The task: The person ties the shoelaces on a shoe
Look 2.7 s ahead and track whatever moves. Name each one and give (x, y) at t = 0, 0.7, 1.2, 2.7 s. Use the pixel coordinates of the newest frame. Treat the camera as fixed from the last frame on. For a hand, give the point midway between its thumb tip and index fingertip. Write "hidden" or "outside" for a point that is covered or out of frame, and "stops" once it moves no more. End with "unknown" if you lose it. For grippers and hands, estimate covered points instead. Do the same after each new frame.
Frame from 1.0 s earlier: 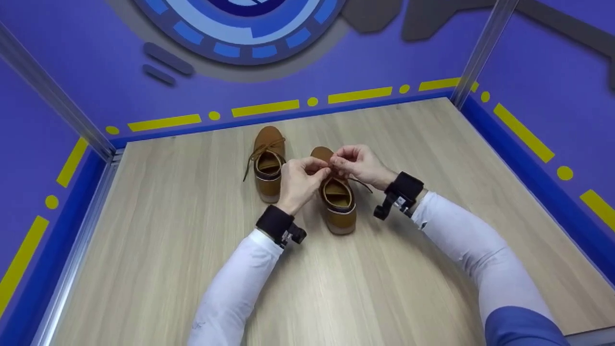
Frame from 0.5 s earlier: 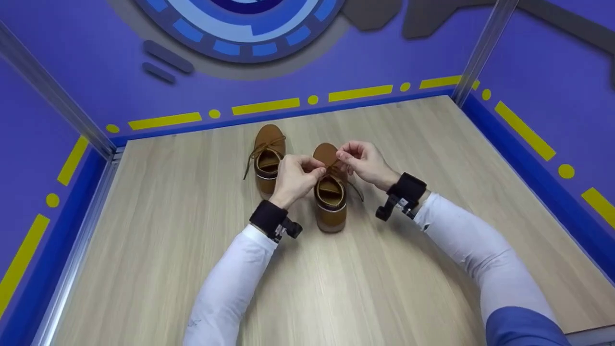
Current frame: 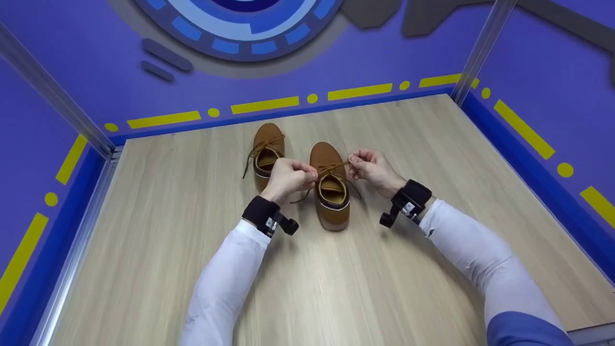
brown lace-up shoe: (331, 186) (330, 187) (330, 186) (316, 153)
left hand: (320, 180) (314, 184) (323, 194) (311, 159)
right hand: (350, 164) (353, 172) (346, 189) (330, 154)

